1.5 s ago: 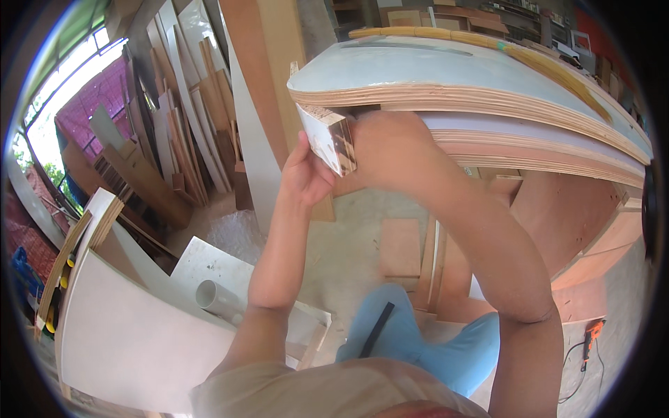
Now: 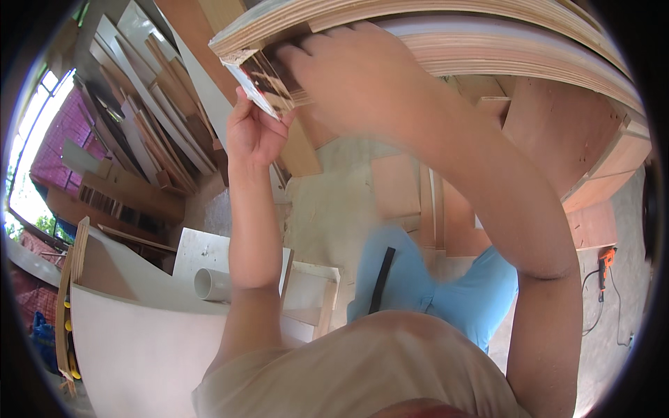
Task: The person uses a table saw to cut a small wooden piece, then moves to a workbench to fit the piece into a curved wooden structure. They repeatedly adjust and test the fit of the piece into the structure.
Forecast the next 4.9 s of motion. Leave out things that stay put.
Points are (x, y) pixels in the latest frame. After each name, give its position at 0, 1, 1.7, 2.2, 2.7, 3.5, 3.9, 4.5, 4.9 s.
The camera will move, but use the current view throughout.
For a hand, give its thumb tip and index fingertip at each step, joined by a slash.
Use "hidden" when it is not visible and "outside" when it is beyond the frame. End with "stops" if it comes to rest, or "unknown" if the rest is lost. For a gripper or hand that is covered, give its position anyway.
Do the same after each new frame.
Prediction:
white laminated plywood strip: (256, 84) (257, 88) (257, 88) (257, 88) (257, 88) (249, 89) (229, 98) (230, 77) (227, 78)
left hand: (239, 89)/(260, 74) (533, 333)/(530, 290) (532, 359)/(550, 285) (461, 405)/(534, 292) (320, 88)/(205, 66) (290, 95)/(230, 53) (285, 111)/(213, 58) (204, 49)/(239, 40) (227, 42)/(250, 35)
right hand: (332, 96)/(307, 61) (369, 66)/(356, 38) (370, 67)/(361, 37) (377, 79)/(351, 33) (371, 82)/(358, 47) (367, 92)/(353, 38) (323, 112)/(312, 57) (242, 109)/(261, 95) (244, 102)/(261, 99)

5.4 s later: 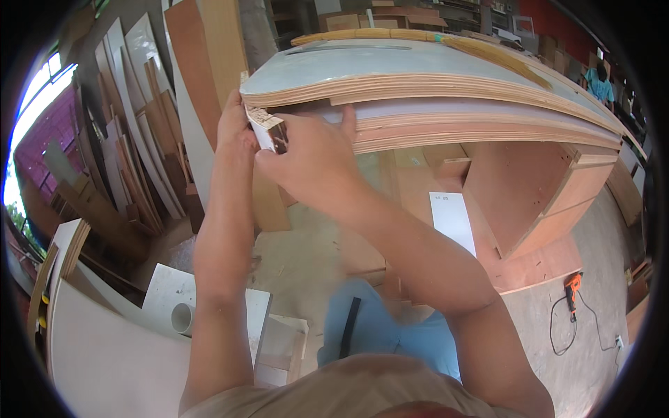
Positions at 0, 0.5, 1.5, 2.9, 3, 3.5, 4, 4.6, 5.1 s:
white laminated plywood strip: (266, 127) (250, 129) (227, 125) (521, 22) (526, 27) (542, 65) (515, 54) (530, 56) (530, 56)
left hand: (246, 87)/(259, 77) (250, 84)/(267, 81) (232, 93)/(247, 93) outside/(490, 21) (496, 4)/(496, 25) (545, 53)/(533, 57) unknown
right hand: (263, 148)/(273, 135) (253, 153)/(265, 142) (228, 163)/(242, 150) (559, 47)/(562, 18) (557, 48)/(559, 21) (553, 57)/(554, 44) (567, 72)/(567, 60) (337, 189)/(320, 152) (315, 162)/(294, 117)

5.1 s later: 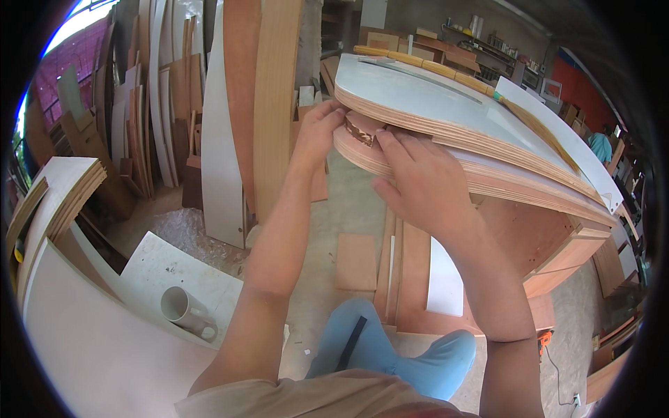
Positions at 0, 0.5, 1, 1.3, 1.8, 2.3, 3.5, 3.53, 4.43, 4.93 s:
left hand: (341, 112)/(349, 105) (343, 115)/(354, 103) (343, 113)/(354, 108) (343, 114)/(354, 110) (340, 114)/(352, 109) (296, 111)/(297, 111) (339, 130)/(353, 121) (339, 130)/(353, 122) (336, 130)/(352, 116) (331, 130)/(350, 116)

